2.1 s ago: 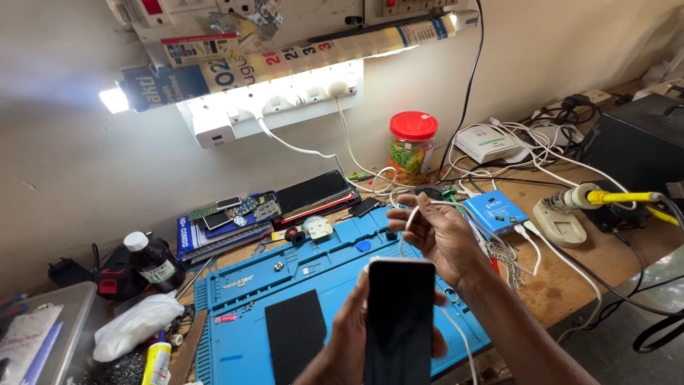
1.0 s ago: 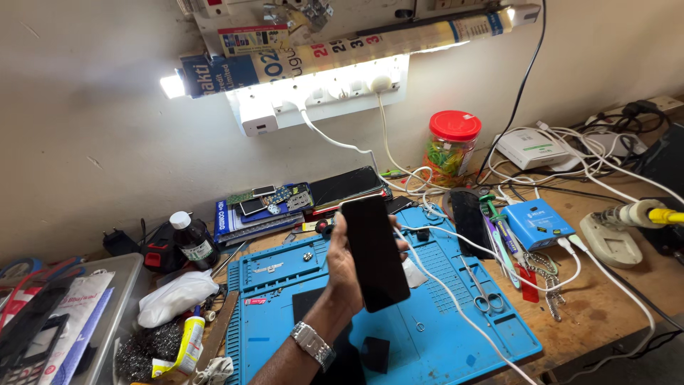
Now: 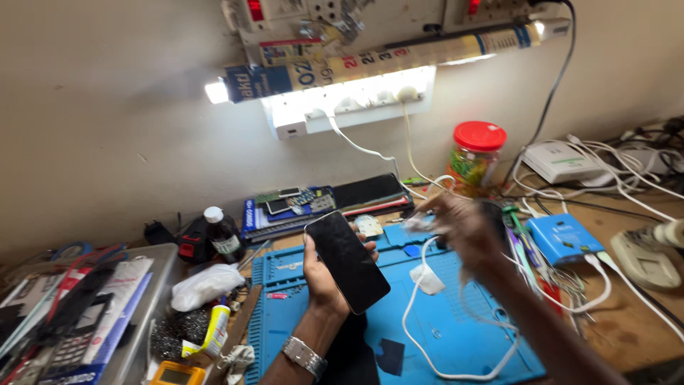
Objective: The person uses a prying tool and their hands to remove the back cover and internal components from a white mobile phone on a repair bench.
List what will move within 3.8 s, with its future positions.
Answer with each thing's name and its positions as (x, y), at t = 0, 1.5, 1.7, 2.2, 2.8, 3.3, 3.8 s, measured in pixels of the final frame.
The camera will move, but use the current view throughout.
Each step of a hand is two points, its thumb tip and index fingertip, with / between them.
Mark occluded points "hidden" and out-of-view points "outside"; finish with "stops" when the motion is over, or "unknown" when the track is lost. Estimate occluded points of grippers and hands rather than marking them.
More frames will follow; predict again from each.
white Oppo smartphone: (347, 262) (312, 259) (312, 259) (340, 260) (373, 232) (375, 234) (380, 239)
white multi-head charging cable: (411, 326) (423, 255) (421, 253) (422, 256) (436, 246) stops
left hand: (304, 236)/(351, 228) (263, 256)/(307, 229) (266, 258)/(305, 229) (298, 237)/(353, 228) (376, 264)/(377, 257) (377, 267)/(377, 261) (369, 254)/(376, 263)
right hand: (444, 215)/(437, 222) (367, 296)/(371, 302) (365, 298)/(372, 303) (372, 284)/(363, 283) (395, 265)/(388, 259) stops

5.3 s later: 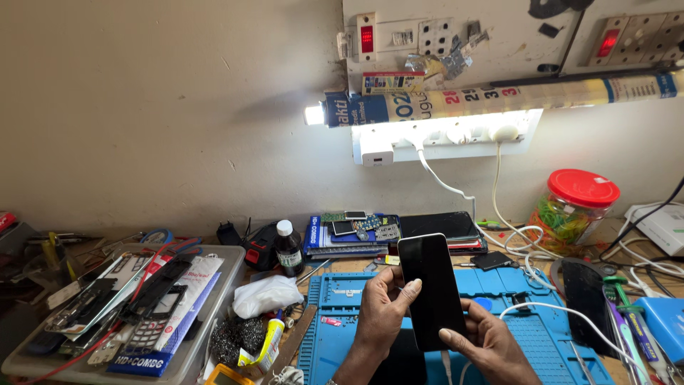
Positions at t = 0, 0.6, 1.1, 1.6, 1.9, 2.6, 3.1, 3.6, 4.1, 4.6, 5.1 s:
white Oppo smartphone: (432, 291) (429, 293) (428, 294) (424, 306) (422, 311) (425, 302) (404, 275) (351, 251) (392, 286) stops
white multi-head charging cable: (508, 309) (505, 310) (505, 309) (502, 310) (502, 313) (501, 315) (507, 320) (500, 331) (548, 361) hidden hidden
left hand: (419, 282)/(421, 276) (413, 282)/(416, 277) (414, 281)/(416, 277) (405, 277)/(409, 277) (400, 272)/(408, 271) (406, 278)/(416, 277) (405, 279)/(406, 268) (346, 257)/(343, 252) (380, 268)/(402, 280) (384, 272)/(400, 271) (383, 277)/(399, 280)
right hand: (444, 329)/(444, 307) (442, 335)/(439, 311) (445, 328)/(439, 311) (441, 330)/(434, 318) (441, 335)/(434, 324) (441, 331)/(431, 317) (435, 341)/(435, 355) (515, 371)/(508, 356) outside/(602, 383) outside outside

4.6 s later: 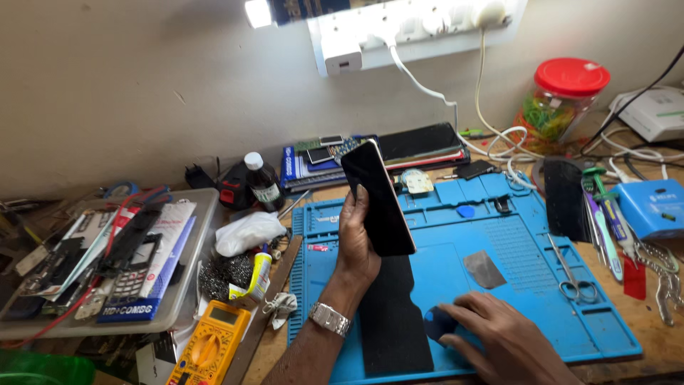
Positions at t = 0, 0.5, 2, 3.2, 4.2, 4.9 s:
white Oppo smartphone: (378, 199) (376, 203) (389, 223) (384, 270) stops
thin black prying card: (439, 323) (438, 326) (459, 274) (422, 262) stops
left hand: (363, 189)/(380, 186) (362, 194)/(379, 195) (374, 195)/(379, 186) (379, 239)/(372, 233) stops
right hand: (448, 342)/(444, 310) (439, 350)/(430, 310) (480, 291)/(456, 266) (418, 268)/(415, 266) (410, 268)/(425, 289) (408, 268)/(421, 279)

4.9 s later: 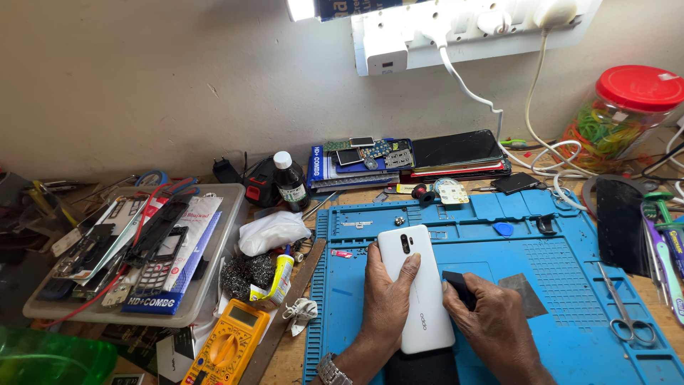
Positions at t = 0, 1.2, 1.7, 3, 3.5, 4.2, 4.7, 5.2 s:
thin black prying card: (456, 286) (455, 284) (449, 283) (448, 260) (451, 255) (451, 267) (456, 283) (461, 309)
right hand: (442, 286)/(456, 300) (439, 285)/(457, 302) (436, 288)/(453, 297) (435, 263)/(446, 278) (439, 258)/(445, 275) (437, 270)/(447, 284) (441, 286)/(447, 302) (446, 313)/(452, 328)

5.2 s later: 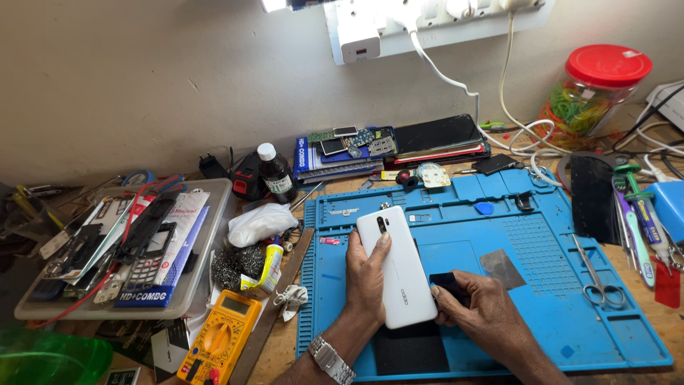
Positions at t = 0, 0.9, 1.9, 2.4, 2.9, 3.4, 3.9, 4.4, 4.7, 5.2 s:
thin black prying card: (446, 286) (449, 291) (446, 293) (445, 283) (436, 256) (429, 232) (430, 208) (440, 237) (438, 242) (437, 247)
left hand: (387, 236)/(383, 230) (382, 236)/(375, 227) (386, 238)/(380, 231) (388, 238)/(382, 233) (388, 239)/(381, 228) (392, 237)/(386, 229) (401, 242)/(393, 227) (391, 238)/(385, 230) stops
right hand: (431, 290)/(437, 304) (436, 294)/(439, 309) (433, 296)/(443, 309) (431, 286)/(450, 310) (426, 259)/(434, 277) (415, 232)/(422, 244) (417, 212)/(422, 229) (429, 244)/(428, 252) (426, 249)/(429, 256) (425, 252)/(437, 266)

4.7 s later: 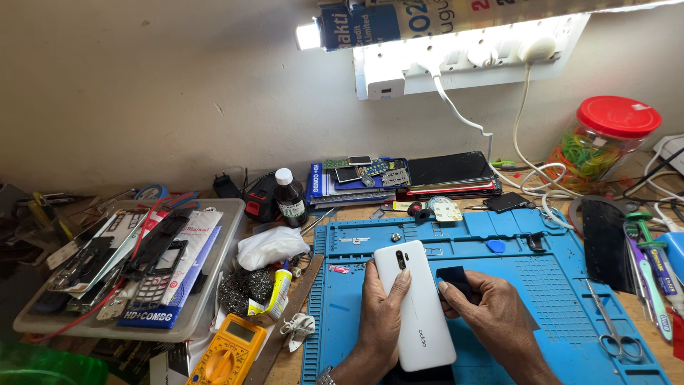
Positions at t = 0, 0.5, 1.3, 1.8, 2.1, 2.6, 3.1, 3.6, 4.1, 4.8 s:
thin black prying card: (452, 279) (451, 284) (450, 281) (452, 291) (456, 308) (463, 328) (458, 320) (459, 316) stops
right hand: (439, 285)/(442, 293) (439, 288)/(450, 304) (439, 285)/(450, 305) (436, 294)/(444, 308) (441, 315)/(446, 327) (447, 333)/(463, 353) (446, 325)/(453, 341) (448, 321)/(456, 339) (445, 318)/(455, 334) (444, 316)/(457, 333)

